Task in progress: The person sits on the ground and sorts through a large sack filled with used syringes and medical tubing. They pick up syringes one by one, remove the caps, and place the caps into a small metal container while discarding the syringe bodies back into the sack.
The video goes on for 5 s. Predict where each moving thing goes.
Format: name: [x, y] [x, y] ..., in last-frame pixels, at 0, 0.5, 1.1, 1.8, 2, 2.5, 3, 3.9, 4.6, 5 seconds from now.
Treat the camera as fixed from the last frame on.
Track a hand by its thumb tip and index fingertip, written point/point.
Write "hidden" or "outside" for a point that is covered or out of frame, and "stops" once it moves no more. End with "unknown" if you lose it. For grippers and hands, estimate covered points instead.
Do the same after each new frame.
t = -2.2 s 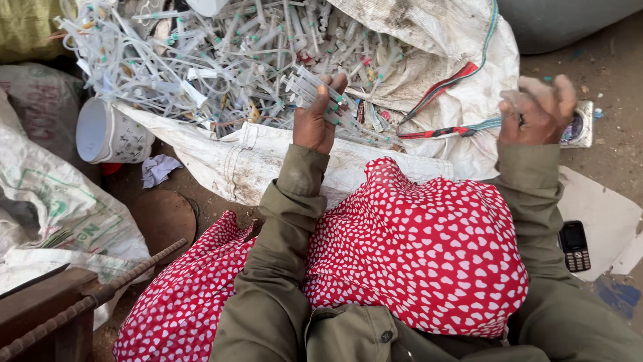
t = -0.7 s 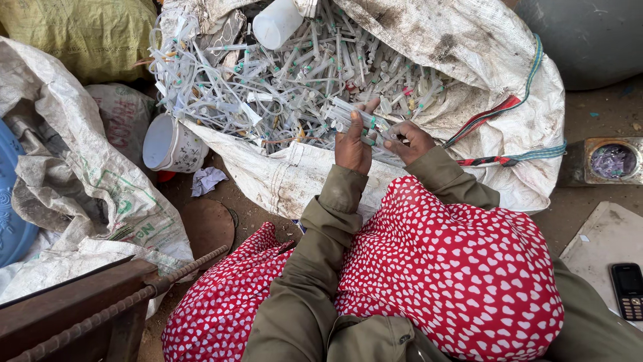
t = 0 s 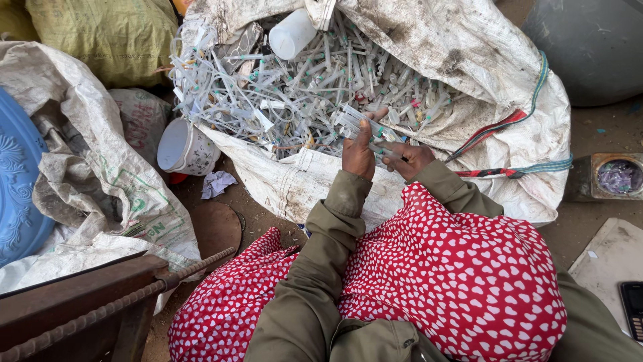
bunch of clear syringes with green tips: [360, 125] [359, 120] [310, 114] hidden hidden hidden hidden hidden hidden hidden
small bunch of clear syringe parts: hidden hidden hidden hidden hidden [400, 127] [408, 133] [410, 151] [381, 134] [389, 138]
left hand: [362, 121]/[374, 114] [365, 117]/[378, 110] [311, 104]/[327, 96] [449, 51]/[433, 39] [404, 118]/[413, 121] [385, 110]/[413, 118] [413, 127]/[417, 125] [428, 148]/[432, 154] [358, 109]/[393, 114] [366, 112]/[401, 119]
right hand: [387, 161]/[382, 154] [387, 158]/[383, 159] [405, 154]/[409, 149] [428, 137]/[428, 132] [424, 128]/[425, 121] [402, 139]/[400, 127] [411, 141]/[422, 127] [451, 123]/[452, 126] [635, 159]/outside [540, 139]/[547, 140]

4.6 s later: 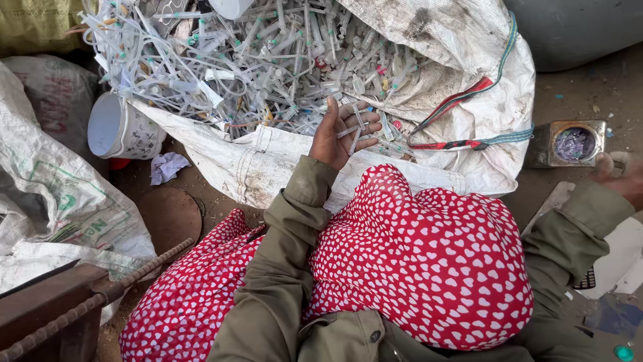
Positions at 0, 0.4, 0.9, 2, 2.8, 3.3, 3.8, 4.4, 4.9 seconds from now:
small bunch of clear syringe parts: [355, 128] [364, 131] [368, 133] [388, 123] [391, 147] [400, 138] [364, 130] [372, 143] [371, 152]
left hand: [330, 100]/[367, 105] [339, 103]/[376, 109] [352, 113]/[380, 120] [382, 114]/[394, 118] [405, 151]/[396, 162] [400, 142]/[393, 145] [368, 127]/[366, 136] [371, 142]/[380, 139] [356, 134]/[379, 138]
right hand: [597, 154]/[607, 157] [515, 134]/[521, 135] [373, 156]/[367, 140] [387, 131]/[391, 122] [400, 144]/[397, 139] [406, 130]/[401, 129] [521, 109]/[514, 114] outside [395, 133]/[373, 139]

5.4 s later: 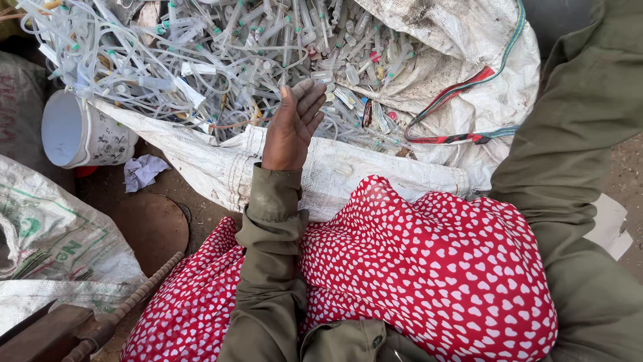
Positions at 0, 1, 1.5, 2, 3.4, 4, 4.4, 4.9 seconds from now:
clear syringe with green tip: hidden [361, 122] [348, 118] [328, 108] [300, 101] [326, 110] [301, 106] [341, 122]
clear syringe barrel: hidden [390, 85] [377, 105] [431, 93] hidden hidden hidden hidden
left hand: [282, 92]/[312, 82] [369, 129]/[370, 129] [363, 121]/[362, 124] [338, 113]/[342, 121] [314, 106]/[320, 107] [342, 116]/[347, 108] [328, 111]/[329, 111] [355, 128]/[358, 137]
right hand: [506, 5]/outside [381, 88]/[377, 93] [371, 109]/[367, 112] [427, 93]/[428, 87] [370, 133]/[373, 126] [356, 142]/[353, 154] [358, 139]/[368, 131] [367, 113]/[366, 117]

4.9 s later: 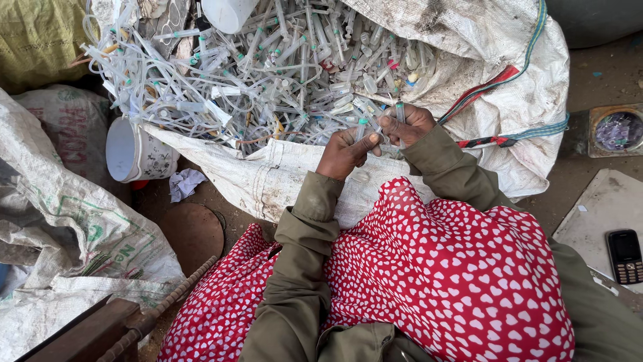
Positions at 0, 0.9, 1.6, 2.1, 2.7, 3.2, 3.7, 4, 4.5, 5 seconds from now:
clear syringe with green tip: [361, 131] [357, 124] [389, 137] [311, 110] [329, 114] [351, 127] [333, 127] [305, 112] hidden hidden
left hand: [374, 135]/[378, 144] [372, 127]/[384, 133] [403, 143]/[409, 151] [324, 111]/[334, 116] [344, 115]/[352, 120] [365, 127]/[372, 117] [350, 122]/[354, 116] [304, 90]/[309, 84] [436, 58]/[439, 32] [396, 158]/[392, 165]

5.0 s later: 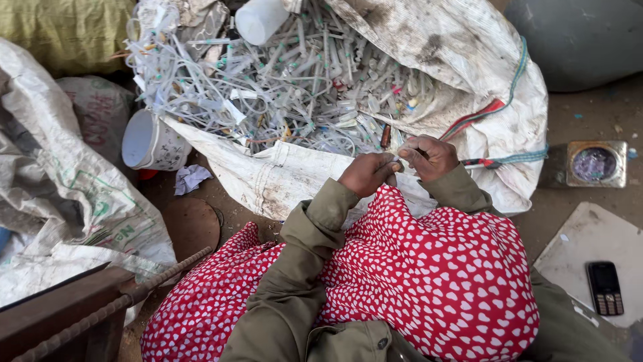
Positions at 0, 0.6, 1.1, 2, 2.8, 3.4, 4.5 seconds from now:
slim syringe with green tip: hidden hidden hidden hidden [385, 147] [369, 137] [352, 149]
left hand: [398, 168]/[393, 176] [360, 134]/[367, 132] [338, 119]/[347, 128] [349, 127]/[354, 132] [385, 147]/[381, 143] [383, 139]/[383, 139] [362, 133]/[368, 139]
right hand: [406, 157]/[407, 153] outside [394, 146]/[394, 139] [383, 135]/[384, 134] [420, 118]/[426, 127] [415, 132]/[409, 143] [567, 65]/[587, 53]

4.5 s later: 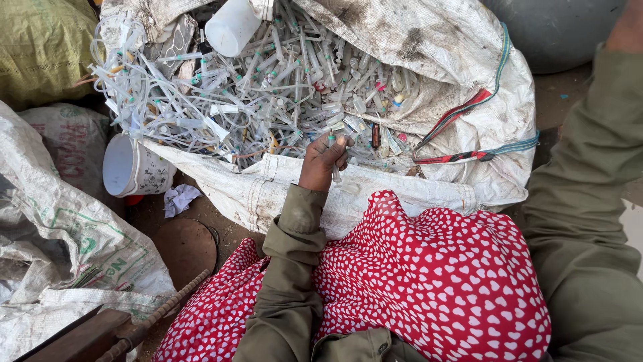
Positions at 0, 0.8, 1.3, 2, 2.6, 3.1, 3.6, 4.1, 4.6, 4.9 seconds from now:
slim syringe with green tip: [334, 156] [340, 152] [320, 145] [351, 148] [352, 152] [346, 152] [363, 158] [350, 128] hidden hidden
large clear syringe with plunger: hidden hidden hidden [379, 107] [397, 117] [597, 93] [519, 115] [370, 128] hidden hidden
left hand: [341, 137]/[349, 143] [338, 127]/[348, 133] [310, 121]/[319, 123] [367, 145]/[369, 144] [373, 153]/[368, 154] [364, 148]/[365, 151] [350, 130]/[369, 135] [332, 125]/[363, 126] [295, 115]/[323, 109] [287, 116]/[312, 110]
right hand: [549, 47]/[568, 32] [625, 122]/outside [394, 132]/[397, 130] [374, 126]/[370, 125] [388, 130]/[387, 130] [567, 95]/[566, 100] [502, 117]/[498, 118] [363, 142]/[369, 131] [452, 44]/[454, 42] [372, 131]/[373, 130]

